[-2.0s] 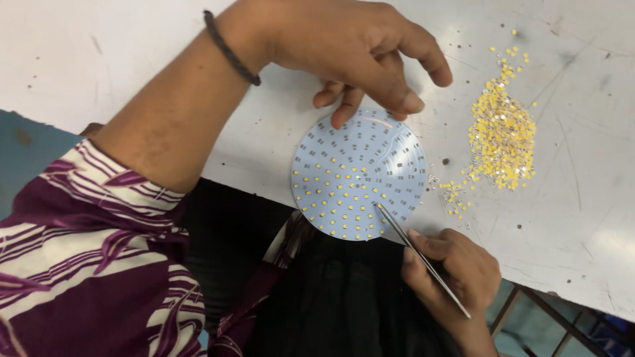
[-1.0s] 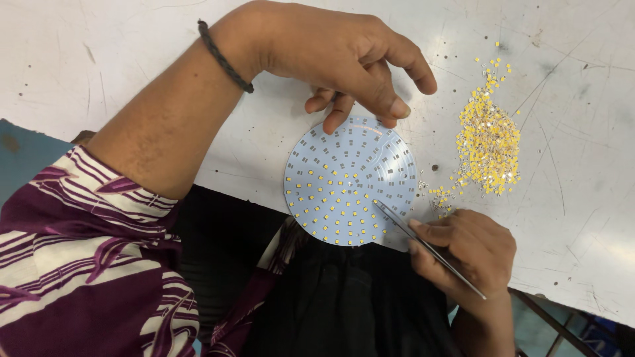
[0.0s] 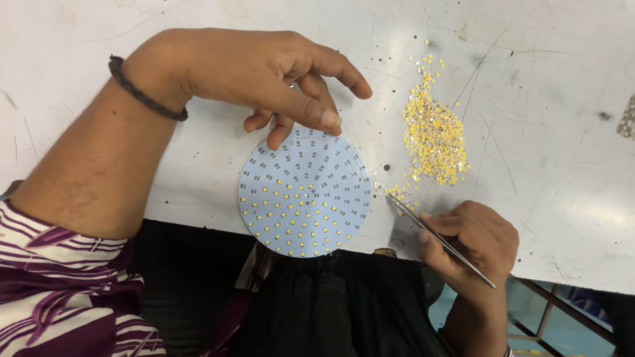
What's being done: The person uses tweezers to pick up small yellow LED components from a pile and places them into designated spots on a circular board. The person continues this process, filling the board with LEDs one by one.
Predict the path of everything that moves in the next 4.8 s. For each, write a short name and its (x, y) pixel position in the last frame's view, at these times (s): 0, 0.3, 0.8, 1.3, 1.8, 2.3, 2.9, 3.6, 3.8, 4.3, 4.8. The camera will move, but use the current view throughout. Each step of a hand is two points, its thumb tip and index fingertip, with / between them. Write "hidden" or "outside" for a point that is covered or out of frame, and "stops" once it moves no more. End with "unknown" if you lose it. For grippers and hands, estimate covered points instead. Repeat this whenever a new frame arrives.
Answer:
metal tweezers: (442, 241) (440, 239) (404, 264) (443, 242) (441, 240) (440, 242) (416, 265) (446, 244) (441, 244) (415, 255) (415, 249)
right hand: (417, 225)/(432, 220) (417, 223)/(433, 219) (381, 250)/(395, 247) (419, 221)/(436, 218) (417, 226)/(432, 220) (415, 228)/(430, 222) (389, 254)/(403, 247) (422, 226)/(438, 221) (417, 226)/(435, 223) (391, 247)/(407, 241) (395, 242)/(407, 233)

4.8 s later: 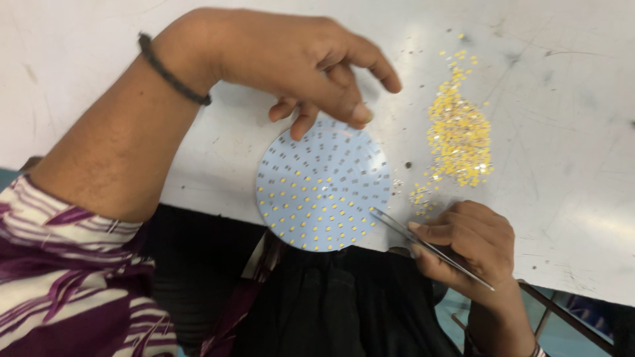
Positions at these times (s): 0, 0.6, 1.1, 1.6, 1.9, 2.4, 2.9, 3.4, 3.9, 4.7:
metal tweezers: (434, 249) (470, 238) (423, 253) (486, 246) (483, 241) (474, 246) (446, 251) (487, 251) (494, 248) (493, 250)
left hand: (360, 124)/(390, 84) (363, 119)/(392, 85) (360, 125)/(388, 88) (357, 121)/(391, 84) (361, 119)/(394, 87) (358, 119)/(392, 83) (360, 119)/(392, 80) (356, 122)/(393, 72) (362, 127)/(411, 78) (357, 137)/(399, 86)
right hand: (413, 240)/(427, 232) (447, 220)/(464, 216) (399, 239)/(413, 234) (451, 225)/(467, 225) (459, 221)/(476, 221) (445, 228)/(462, 224) (421, 243)/(436, 236) (459, 232)/(475, 228) (470, 231)/(486, 230) (468, 233)/(484, 229)

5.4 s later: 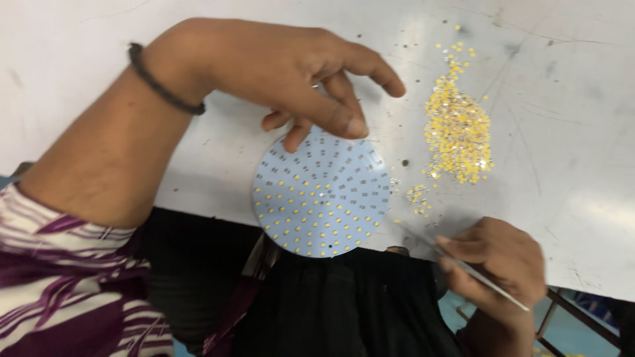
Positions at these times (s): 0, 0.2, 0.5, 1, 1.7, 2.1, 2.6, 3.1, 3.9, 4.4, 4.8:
metal tweezers: (464, 266) (447, 250) (451, 247) (481, 237) (606, 262) (427, 299) (533, 207) (549, 208) (563, 276) (555, 298) (500, 350)
round pale blue LED board: (320, 190) (320, 190) (320, 190) (320, 190) (355, 164) (286, 128) (293, 184) (328, 185) (335, 196) (328, 199) (330, 194)
pile of small yellow LEDs: (458, 134) (458, 134) (458, 134) (458, 134) (458, 134) (458, 134) (507, 139) (497, 174) (549, 186) stops
left hand: (353, 137)/(395, 85) (355, 139)/(390, 86) (355, 137)/(388, 87) (348, 104)/(388, 64) (289, 253)/(308, 204) (180, 166)/(217, 125) (215, 212)/(232, 165) (261, 212)/(268, 163) (408, 131)/(399, 128) (381, 131)/(398, 120) (386, 91)/(403, 73)
right hand: (435, 250)/(452, 248) (417, 245)/(431, 234) (424, 243)/(437, 229) (454, 218)/(466, 207) (595, 245)/(590, 240) (415, 308)/(409, 293) (501, 208)/(489, 198) (528, 197)/(514, 185) (562, 276)/(548, 262) (543, 310)/(526, 292) outside/(476, 342)

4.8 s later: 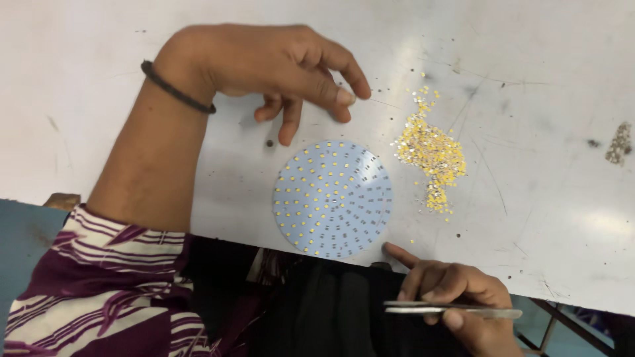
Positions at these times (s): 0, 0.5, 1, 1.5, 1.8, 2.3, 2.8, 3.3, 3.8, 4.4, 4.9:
metal tweezers: (452, 309) (446, 292) (553, 174) (501, 247) (435, 288) (417, 277) (415, 273) (407, 282) (385, 272) (379, 256) (448, 281)
pile of small yellow LEDs: (432, 154) (432, 154) (454, 142) (445, 151) stops
left hand: (340, 104)/(357, 96) (344, 87)/(354, 89) (344, 84)/(345, 87) (348, 97)/(352, 88) (349, 103)/(347, 93) (344, 104)/(341, 96) (342, 110)/(341, 101) (332, 108)/(336, 96) (329, 116)/(328, 104) (333, 116)/(330, 107) (251, 119)/(268, 87)
right hand: (446, 317)/(436, 307) (436, 299)/(433, 292) (542, 162)/(534, 166) (504, 251)/(496, 236) (417, 276)/(427, 266) (401, 261)/(417, 263) (401, 257)/(417, 257) (388, 262)/(399, 257) (367, 256)/(378, 252) (363, 248)/(371, 238) (447, 280)/(432, 270)

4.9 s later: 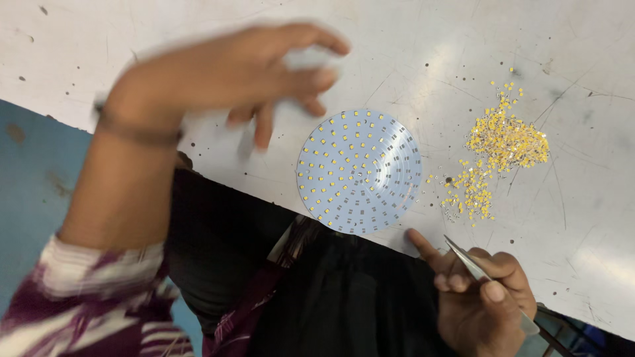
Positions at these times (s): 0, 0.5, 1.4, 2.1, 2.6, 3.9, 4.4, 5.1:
metal tweezers: (491, 285) (519, 270) (462, 261) (404, 252) (466, 256) (464, 254) (409, 261) (471, 262)
round pale blue LED board: (359, 172) (370, 171) (371, 176) stops
left hand: (331, 78)/(339, 50) (268, 212)/(263, 170) (359, 135)/(336, 81) (358, 145)/(344, 86) (361, 140)/(348, 84) (363, 142)/(350, 88) (364, 141)/(351, 86) (359, 148)/(342, 98)
right hand: (491, 284)/(473, 271) (513, 257)/(499, 253) (448, 240)/(460, 235) (386, 233)/(401, 230) (448, 235)/(465, 238) (450, 236)/(463, 232) (393, 243)/(409, 241) (459, 246)/(470, 243)

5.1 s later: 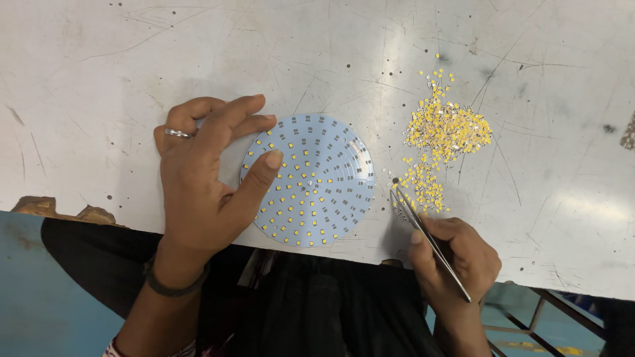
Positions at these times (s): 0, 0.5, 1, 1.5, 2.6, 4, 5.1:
metal tweezers: (432, 243) (425, 244) (426, 253) (362, 264) (429, 247) (366, 273) (394, 271)
left hand: (285, 152)/(257, 101) (290, 162)/(261, 103) (291, 159)/(265, 94) (292, 155)/(263, 92) (289, 157)/(256, 108) (282, 151)/(258, 101) (274, 142)/(250, 96)
right hand: (418, 228)/(429, 223) (409, 230)/(423, 221) (404, 234)/(418, 231) (346, 246)/(360, 244) (413, 231)/(429, 231) (354, 256)/(367, 253) (378, 249)/(393, 250)

